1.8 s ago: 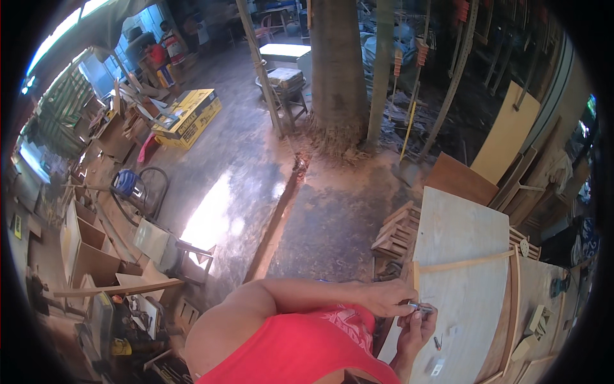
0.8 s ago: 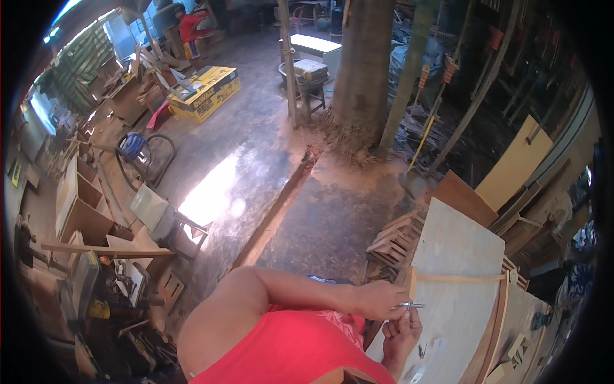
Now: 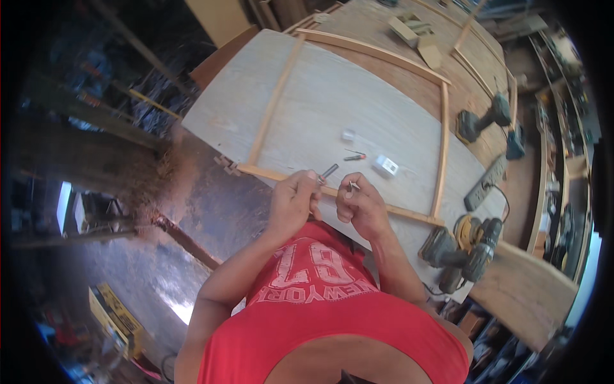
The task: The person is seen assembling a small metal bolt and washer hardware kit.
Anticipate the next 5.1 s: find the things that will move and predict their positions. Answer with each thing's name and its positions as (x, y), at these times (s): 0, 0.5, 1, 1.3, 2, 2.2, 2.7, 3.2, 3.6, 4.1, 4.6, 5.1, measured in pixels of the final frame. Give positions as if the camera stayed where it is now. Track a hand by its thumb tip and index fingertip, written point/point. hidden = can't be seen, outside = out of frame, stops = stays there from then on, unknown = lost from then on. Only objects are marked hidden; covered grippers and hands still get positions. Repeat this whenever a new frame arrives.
silver metal bolt with cylindrical head: (326, 174) (352, 192) (336, 182) (335, 184) (339, 168) (338, 168) (333, 168) (330, 175) (327, 181) (339, 186) (338, 186) (330, 171)
left hand: (313, 172)/(325, 189) (342, 180)/(337, 196) (325, 180)/(319, 191) (326, 179)/(316, 193) (332, 174)/(334, 165) (332, 174)/(336, 164) (328, 173)/(331, 166) (323, 181)/(328, 178) (320, 184)/(331, 188) (330, 189)/(332, 201) (339, 194)/(338, 187) (336, 180)/(340, 170)
right hand: (347, 186)/(341, 175) (347, 198)/(347, 191) (333, 190)/(334, 181) (328, 194)/(333, 180) (338, 178)/(361, 153) (333, 179)/(353, 151) (333, 178)/(336, 162) (327, 185)/(329, 165) (325, 192)/(322, 175) (337, 195)/(336, 182) (343, 186)/(343, 177) (352, 182)/(353, 175)

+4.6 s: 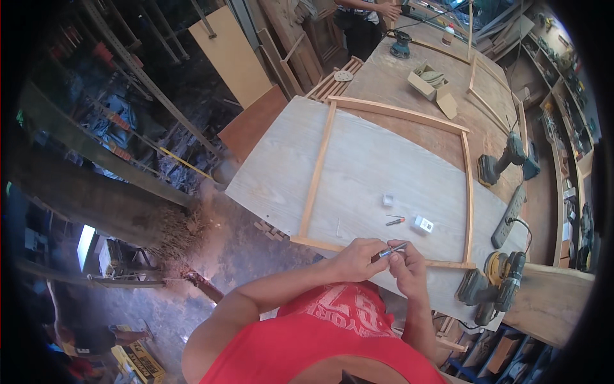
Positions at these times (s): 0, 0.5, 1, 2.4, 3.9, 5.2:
silver metal bolt with cylindrical head: (388, 252) (378, 238) (367, 239) (376, 263) (375, 249) (384, 251)
left hand: (389, 259)/(388, 253) (383, 246)/(385, 236) (371, 247)/(375, 242) (372, 269)/(372, 262) (374, 256)/(370, 253) (372, 252)/(380, 265)
right hand: (393, 253)/(390, 244) (398, 247)/(397, 239) (393, 248)/(384, 240) (387, 259)/(378, 257) (380, 255)/(373, 247) (377, 268)/(379, 243)

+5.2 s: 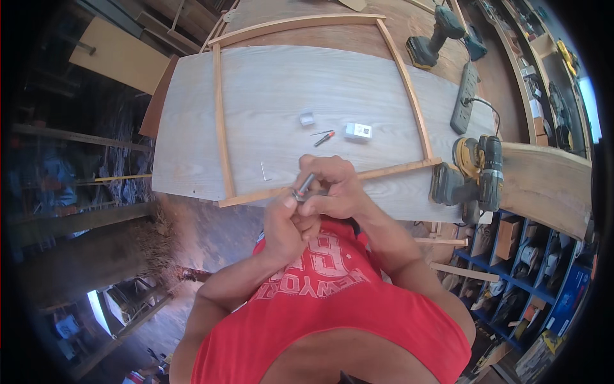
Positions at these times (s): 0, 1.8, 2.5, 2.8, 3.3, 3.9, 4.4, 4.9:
silver metal bolt with cylindrical head: (304, 186) (314, 179) (295, 155) (310, 169) (305, 172) (306, 179) (325, 190) (302, 211)
small silver open-end wrench: hidden (314, 188) (326, 162) hidden hidden hidden (329, 163) (329, 163)
left hand: (290, 193)/(309, 203) (295, 175)/(304, 201) (282, 160)/(288, 178) (300, 174)/(298, 187) (307, 175)/(301, 184) (312, 182)/(304, 193) (325, 197)/(321, 201) (305, 224)/(300, 221)
right hand: (301, 212)/(293, 180) (322, 194)/(310, 169) (336, 161)/(334, 152) (322, 182)/(309, 167) (330, 186)/(316, 170) (337, 196)/(324, 180) (357, 189)/(344, 162) (319, 208)/(309, 197)

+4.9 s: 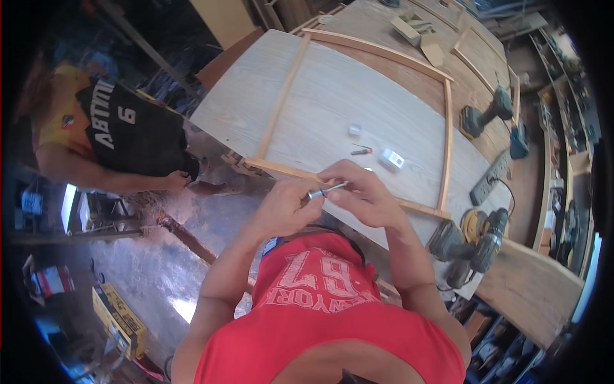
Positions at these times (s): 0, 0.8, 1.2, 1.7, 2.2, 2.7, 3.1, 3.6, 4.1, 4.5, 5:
silver metal bolt with cylindrical head: (324, 190) (320, 170) (330, 164) (332, 164) (335, 165) (308, 142) (310, 139) (291, 136) (266, 112) (260, 118) (267, 166)
small silver ring nut: hidden (327, 169) (334, 163) (338, 163) (349, 166) (376, 166) (372, 165) (367, 162) (367, 162) (367, 162) hidden
left hand: (322, 201)/(316, 200) (321, 176)/(312, 180) (328, 170)/(316, 174) (331, 170)/(319, 174) (334, 171)/(322, 175) (305, 149)/(302, 163) (301, 138)/(306, 153) (285, 139)/(300, 139) (267, 115)/(280, 115) (255, 122)/(268, 119) (253, 174)/(275, 165)
right hand: (340, 193)/(336, 181) (336, 195)/(331, 176) (341, 189)/(337, 167) (339, 189)/(340, 158) (343, 178)/(341, 160) (374, 171)/(377, 164) (364, 154)/(366, 150) (392, 155)/(391, 150) (328, 164)/(325, 163) (305, 160)/(304, 156) (305, 161)/(306, 158)

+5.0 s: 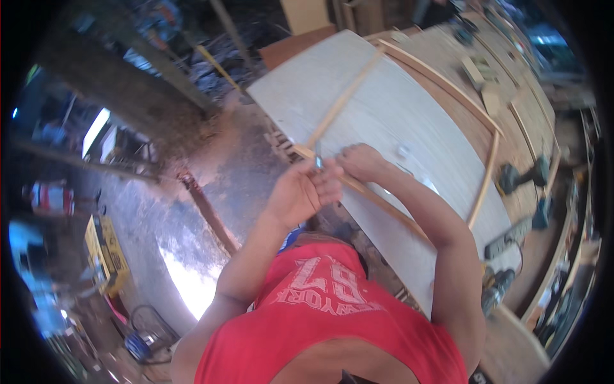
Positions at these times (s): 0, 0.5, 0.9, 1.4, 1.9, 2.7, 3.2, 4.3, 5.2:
silver metal bolt with cylindrical head: (318, 157) (261, 190) (220, 213) (186, 228) (146, 238) (95, 241) (84, 206) (68, 174) (63, 160)
left hand: (302, 160)/(325, 159) (255, 197)/(272, 190) (218, 219)/(229, 212) (186, 232)/(193, 227) (148, 241)/(152, 236) (96, 242)/(96, 240) (84, 208)/(86, 207) (68, 176)/(69, 175) (62, 161)/(63, 161)
right hand: (348, 164)/(350, 163) (369, 159)/(368, 156) (383, 150)/(383, 144) (225, 212)/(222, 211) (140, 244)/(137, 245) (92, 245)/(89, 244) (77, 199)/(77, 198) (53, 110)/(53, 106) (51, 107)/(51, 104)

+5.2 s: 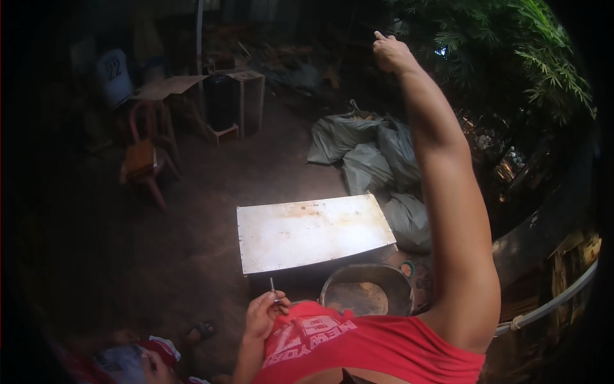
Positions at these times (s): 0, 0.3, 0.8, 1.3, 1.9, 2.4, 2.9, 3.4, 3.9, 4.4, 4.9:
silver metal bolt with cylindrical head: (273, 290) (256, 282) (252, 279) (256, 277) (252, 271) (255, 271) (266, 268) (274, 249) (274, 250) (272, 250) outside
left hand: (270, 294)/(282, 295) (252, 287)/(264, 288) (249, 283)/(261, 285) (251, 282)/(263, 283) (249, 275)/(260, 276) (251, 275)/(262, 277) (264, 270)/(273, 270) (270, 252)/(280, 252) (271, 253)/(281, 254) (274, 256)/(284, 257) outside
right hand: (387, 59)/(379, 49) (356, 50)/(350, 43) (352, 43)/(346, 34) (359, 30)/(355, 23) (352, 46)/(348, 41) (348, 60)/(344, 55) (345, 63)/(343, 59) (355, 65)/(354, 61) (357, 68)/(356, 62) (324, 71)/(323, 69) (275, 177)/(274, 179)

